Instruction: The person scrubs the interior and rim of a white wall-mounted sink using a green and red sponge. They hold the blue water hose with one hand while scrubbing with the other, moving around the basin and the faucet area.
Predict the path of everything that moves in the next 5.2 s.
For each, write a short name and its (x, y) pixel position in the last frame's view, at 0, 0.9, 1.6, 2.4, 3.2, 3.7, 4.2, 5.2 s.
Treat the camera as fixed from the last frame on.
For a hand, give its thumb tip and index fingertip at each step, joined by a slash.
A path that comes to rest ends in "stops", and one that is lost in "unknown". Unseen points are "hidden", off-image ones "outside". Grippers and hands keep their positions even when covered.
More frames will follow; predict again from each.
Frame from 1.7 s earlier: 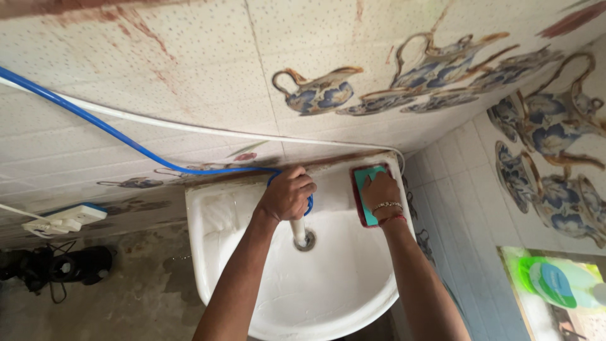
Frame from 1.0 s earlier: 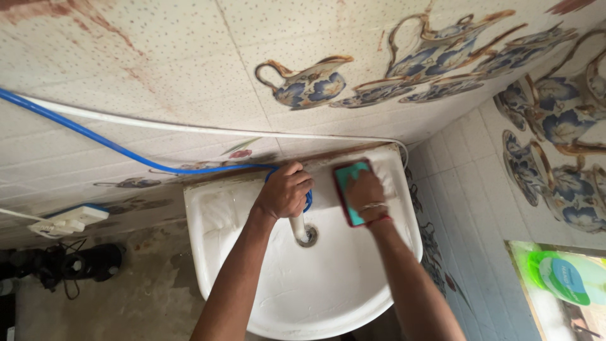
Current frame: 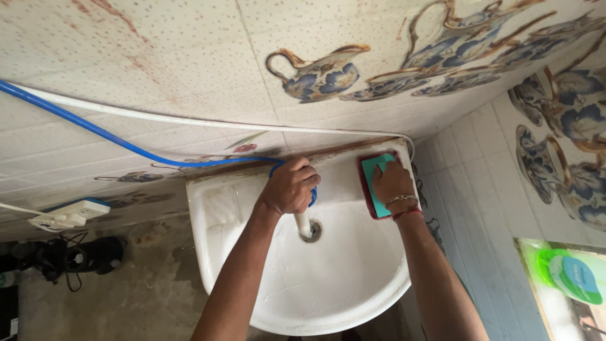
green and red scrub sponge: (383, 185) (388, 201) (388, 204) (392, 217) (388, 204) (388, 210) (385, 184) (381, 187)
right hand: (377, 168)/(387, 172) (380, 184)/(390, 189) (381, 189)/(392, 194) (384, 202)/(394, 207) (381, 188)/(392, 192) (380, 195)/(390, 200) (379, 166)/(388, 171) (375, 171)/(385, 177)

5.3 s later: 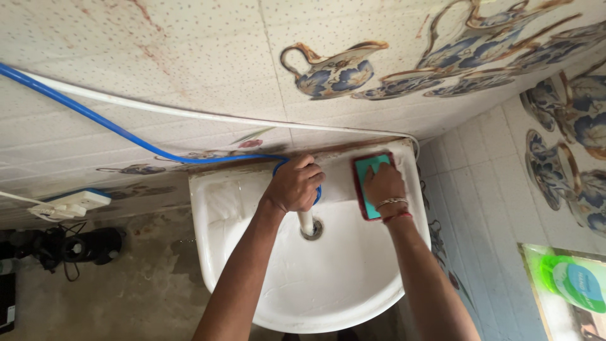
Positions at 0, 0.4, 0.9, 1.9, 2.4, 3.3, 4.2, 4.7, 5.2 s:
green and red scrub sponge: (376, 185) (341, 194) (361, 191) (353, 193) (384, 186) (383, 190) (343, 190) (383, 181) (385, 198)
right hand: (369, 168)/(377, 173) (324, 184)/(334, 187) (351, 177)/(359, 181) (338, 182)/(347, 183) (377, 169)/(387, 174) (379, 173)/(390, 177) (325, 180)/(336, 182) (377, 165)/(387, 167) (379, 183)/(387, 186)

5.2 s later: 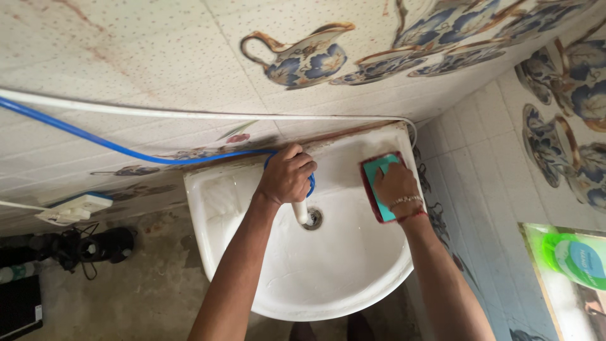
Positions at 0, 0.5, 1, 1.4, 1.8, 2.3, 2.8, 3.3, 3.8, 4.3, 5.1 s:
green and red scrub sponge: (386, 187) (385, 189) (383, 173) (388, 196) (384, 175) (383, 186) (360, 173) (349, 191) (356, 175) (368, 198) (382, 185)
right hand: (379, 171)/(389, 174) (376, 174)/(387, 179) (377, 155)/(390, 158) (380, 180)/(392, 185) (377, 155)/(390, 161) (376, 169)/(388, 173) (350, 156)/(360, 161) (340, 179)/(347, 182) (343, 159)/(351, 163) (359, 185)/(369, 188) (374, 168)/(386, 172)

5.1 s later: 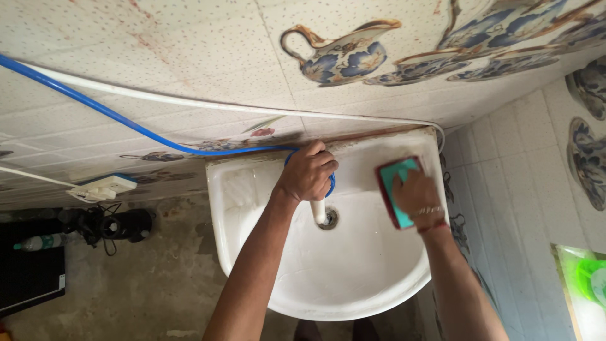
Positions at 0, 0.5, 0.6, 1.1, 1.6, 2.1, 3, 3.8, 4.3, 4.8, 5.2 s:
green and red scrub sponge: (402, 192) (371, 192) (379, 196) (401, 175) (360, 183) (376, 180) (355, 184) (352, 207) (348, 201) (355, 210) (356, 215)
right hand: (396, 173)/(408, 179) (358, 180)/(366, 182) (368, 184)/(374, 186) (394, 159)/(407, 164) (348, 167)/(357, 169) (367, 162)/(377, 165) (343, 170)/(352, 174) (331, 203)/(344, 202) (330, 213)/(333, 206) (333, 221)/(344, 200) (339, 217)/(349, 213)

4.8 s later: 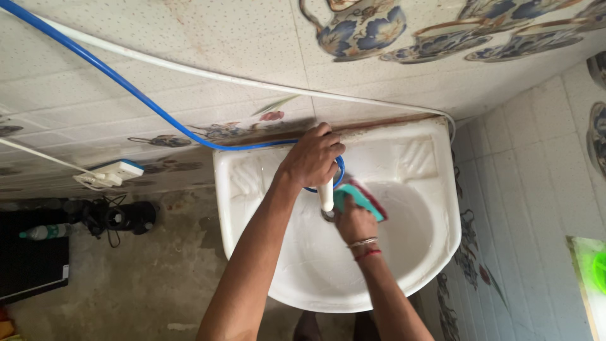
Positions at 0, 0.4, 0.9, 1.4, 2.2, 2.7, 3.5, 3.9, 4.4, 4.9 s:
green and red scrub sponge: (360, 199) (361, 205) (356, 191) (379, 197) (379, 188) (325, 187) (376, 188) (309, 190) (381, 185) (316, 190)
left hand: (336, 162)/(335, 152) (336, 162)/(335, 154) (331, 185)/(341, 160) (250, 214)/(238, 197) (242, 222)/(230, 206) stops
right hand: (338, 209)/(349, 189) (343, 206)/(354, 203) (323, 205)/(325, 195) (348, 205)/(359, 205) (352, 201)/(359, 192) (307, 199)/(310, 193) (350, 199)/(360, 197) (288, 205)/(298, 205) (354, 196)/(361, 188) (296, 201)/(304, 200)

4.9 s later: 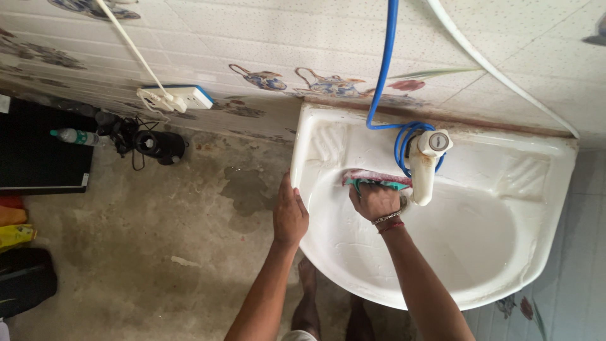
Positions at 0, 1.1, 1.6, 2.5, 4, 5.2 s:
green and red scrub sponge: (377, 181) (378, 181) (441, 193) (443, 193) (447, 201) (477, 180)
right hand: (352, 185)/(360, 187) (355, 186)/(362, 186) (410, 196)/(419, 198) (409, 193)/(415, 185) (410, 209)/(424, 213) (462, 172)/(474, 173)

